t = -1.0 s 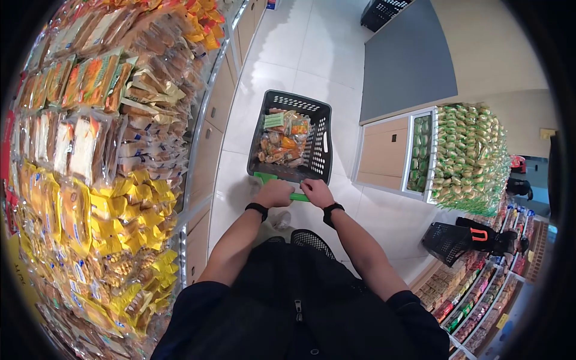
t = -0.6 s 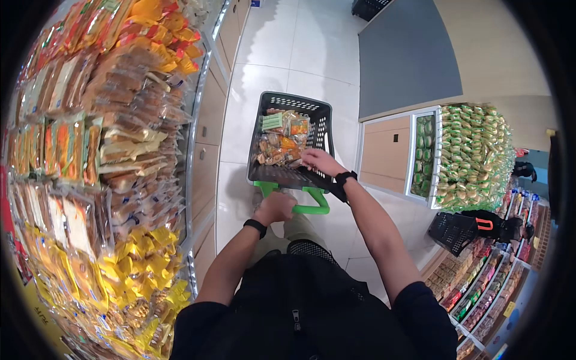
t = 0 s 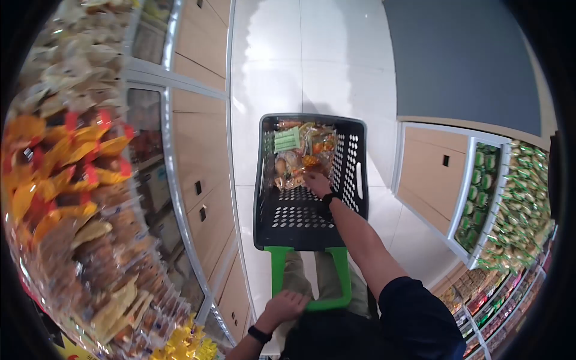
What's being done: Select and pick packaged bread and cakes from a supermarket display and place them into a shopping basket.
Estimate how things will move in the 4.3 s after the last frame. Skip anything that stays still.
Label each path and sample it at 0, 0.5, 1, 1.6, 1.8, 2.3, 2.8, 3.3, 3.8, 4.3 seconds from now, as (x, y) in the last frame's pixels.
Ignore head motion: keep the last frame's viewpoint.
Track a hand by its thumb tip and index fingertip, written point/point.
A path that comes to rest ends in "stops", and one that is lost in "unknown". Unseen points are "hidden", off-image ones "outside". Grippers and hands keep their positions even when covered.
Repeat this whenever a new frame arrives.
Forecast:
black shopping basket with green handle: (311, 183) (305, 164) (308, 164) (325, 242) (325, 242) (318, 249) (314, 253) (320, 281) (312, 304) (296, 325)
clear bread packet with pink label: hidden (292, 153) (300, 149) (305, 290) (286, 334) (218, 358) outside outside outside outside
left hand: (302, 303)/(303, 299) (296, 301)/(301, 290) (300, 293)/(302, 289) outside/(236, 350) outside outside outside outside outside outside
right hand: (303, 174)/(305, 176) (298, 140)/(300, 142) (317, 149)/(316, 150) (324, 311)/(307, 302) outside/(274, 354) (283, 328)/(286, 312) (305, 329)/(310, 314) (311, 346)/(317, 333) (305, 353)/(309, 344) outside/(291, 357)

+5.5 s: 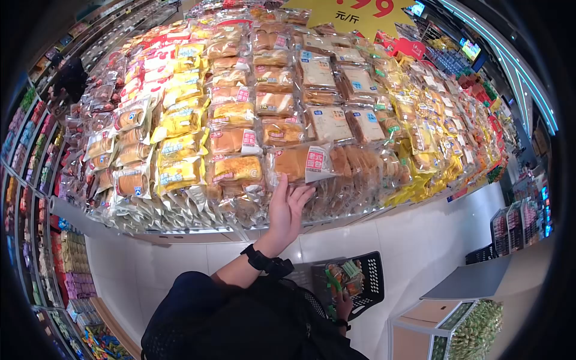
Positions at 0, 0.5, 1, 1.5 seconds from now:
black shopping basket with green handle: (348, 284) (342, 284) (347, 287) (361, 288)
clear bread packet with pink label: (301, 164) (294, 155) stops
left hand: (281, 174)/(296, 171) (281, 175)/(293, 173) (309, 164)/(310, 156) (346, 188)/(349, 165)
right hand: (339, 290)/(338, 292) (333, 288)/(331, 290) (338, 289)/(335, 294) (351, 290)/(353, 294)

